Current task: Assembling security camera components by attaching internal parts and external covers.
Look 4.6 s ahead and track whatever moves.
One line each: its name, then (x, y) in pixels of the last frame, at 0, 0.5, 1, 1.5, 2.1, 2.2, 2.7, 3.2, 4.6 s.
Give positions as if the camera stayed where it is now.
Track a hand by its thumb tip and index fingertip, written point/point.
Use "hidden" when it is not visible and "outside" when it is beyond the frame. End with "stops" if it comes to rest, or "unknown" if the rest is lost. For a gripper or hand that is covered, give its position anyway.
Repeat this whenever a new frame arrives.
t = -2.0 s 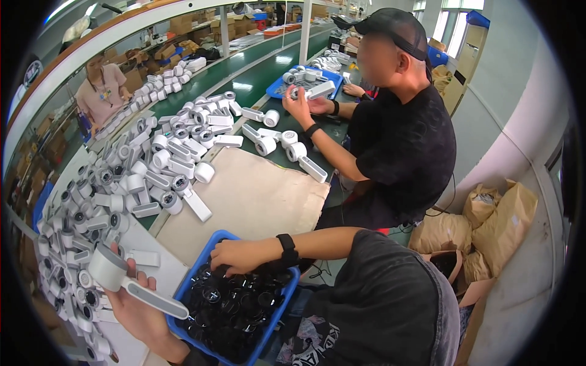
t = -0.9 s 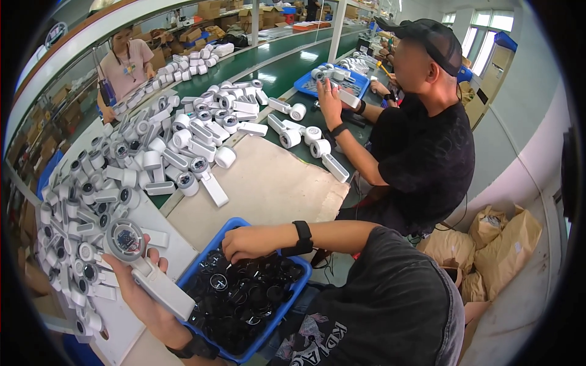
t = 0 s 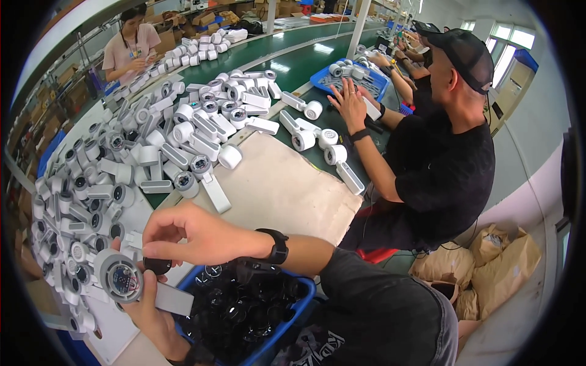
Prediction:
white handheld fan body: (145, 291) (139, 290) (131, 289) (129, 289) (142, 282) (143, 281) (149, 281) (127, 284) (135, 291)
round black cover: (157, 264) (155, 266) (137, 259) (137, 261) (149, 249) (148, 249) (162, 251) (375, 267) hidden
left hand: (150, 272)/(115, 245) (145, 276)/(113, 246) (133, 275)/(111, 248) (130, 274)/(112, 248) (142, 267)/(123, 237) (139, 264)/(124, 235) (143, 264)/(129, 236) (118, 267)/(119, 237) (130, 274)/(117, 244)
right hand: (151, 253)/(151, 250) (147, 252)/(146, 253) (148, 253)/(142, 250) (146, 252)/(142, 251) (157, 237)/(152, 237) (156, 235)/(151, 236) (176, 246)/(171, 239) (379, 261)/(372, 258) (293, 288)/(281, 278)

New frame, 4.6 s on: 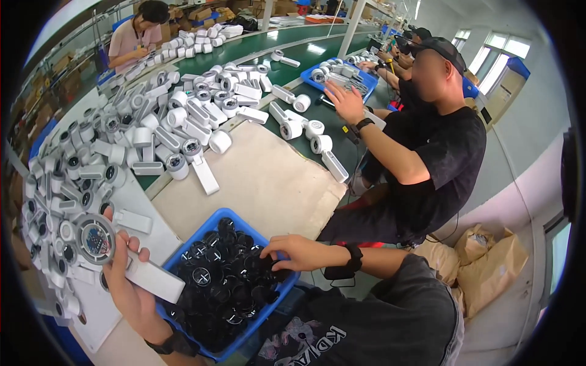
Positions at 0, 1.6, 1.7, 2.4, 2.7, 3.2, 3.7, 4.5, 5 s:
white handheld fan body: (121, 259) (125, 250) (123, 250) (133, 236) (132, 236) (141, 238) (149, 237) (134, 233) (126, 229)
round black cover: hidden (137, 215) (135, 217) (139, 196) (137, 208) (146, 177) (119, 187) (131, 209) (139, 232)
left hand: (119, 238)/(107, 212) (120, 229)/(108, 208) (118, 228)/(107, 207) (93, 229)/(115, 201) (98, 227)/(109, 196) (112, 220)/(118, 196) (131, 217)/(136, 199) (100, 224)/(108, 195) (106, 236)/(98, 197)
right hand: (277, 269)/(266, 258) (148, 207)/(139, 204) (148, 208)/(139, 205) (151, 197)/(143, 186) (150, 214)/(139, 194) (154, 177)/(149, 164) (150, 221)/(117, 186) (148, 215)/(137, 195) (150, 218)/(137, 215)

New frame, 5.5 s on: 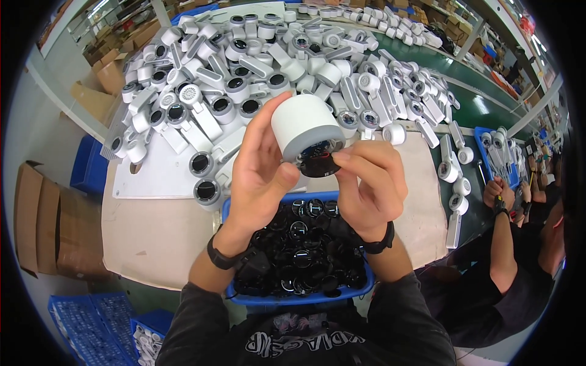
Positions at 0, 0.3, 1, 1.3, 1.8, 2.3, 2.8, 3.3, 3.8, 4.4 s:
white handheld fan body: (305, 146) (306, 146) (296, 159) (297, 160) (297, 155) (304, 171) (299, 174) (289, 192) (292, 192) (300, 175)
round black cover: (320, 164) (323, 163) (306, 181) (306, 184) (299, 171) (301, 139) (308, 145) (301, 171) (308, 176) (305, 144)
left hand: (301, 172)/(282, 94) (308, 183)/(276, 95) (308, 203)/(259, 104) (305, 208)/(262, 106) (301, 179)/(263, 105) (280, 128)/(296, 108) (297, 131)/(311, 121) (284, 156)/(292, 149) (294, 160)/(293, 158) (285, 142)/(288, 122)
right hand: (339, 163)/(341, 157) (339, 162)/(347, 154) (319, 177)/(345, 156) (317, 178)/(343, 150) (310, 174)/(335, 132) (321, 146)/(316, 110) (334, 159)/(330, 114) (322, 192)/(312, 162) (324, 194)/(319, 168) (312, 165)/(321, 116)

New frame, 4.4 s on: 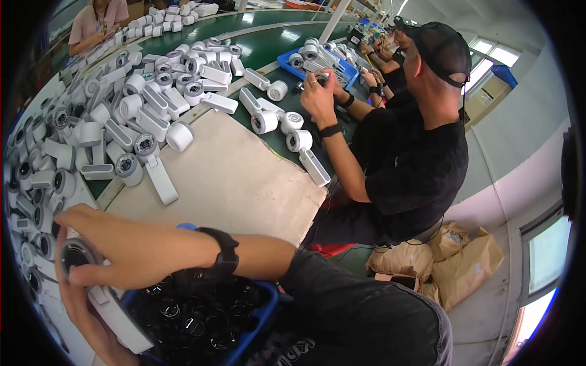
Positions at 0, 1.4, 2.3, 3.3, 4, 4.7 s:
white handheld fan body: (99, 293) (87, 303) (77, 321) (95, 314) (55, 264) hidden
round black cover: (77, 263) (76, 311) (75, 341) (95, 328) (30, 252) hidden
right hand: (87, 287)/(63, 225) (94, 336)/(43, 269) (98, 347)/(46, 298) (107, 346)/(55, 293) (84, 266)/(90, 266) (19, 154)/(26, 155)

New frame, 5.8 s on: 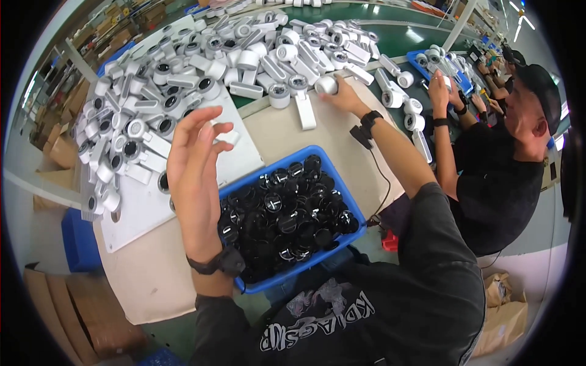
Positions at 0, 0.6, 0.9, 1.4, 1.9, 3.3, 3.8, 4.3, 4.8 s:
white handheld fan body: (324, 84) (333, 74) (340, 56) (237, 127) (175, 115) (181, 140) (202, 148) (197, 107) (155, 62)
left hand: (200, 129)/(207, 109) (166, 127)/(173, 109) (208, 125)/(200, 107) (220, 148)/(211, 121) (185, 118)/(175, 109) (141, 135)/(179, 106) (162, 132)/(184, 93) (162, 127)/(152, 116) (162, 139)/(140, 121)
right hand: (318, 96)/(333, 75) (328, 85)/(339, 67) (341, 80)/(352, 41) (297, 149)/(274, 75) (250, 159)/(233, 135) (250, 162)/(243, 154) (248, 203)/(241, 192) (241, 124)/(244, 132) (164, 56)/(171, 62)

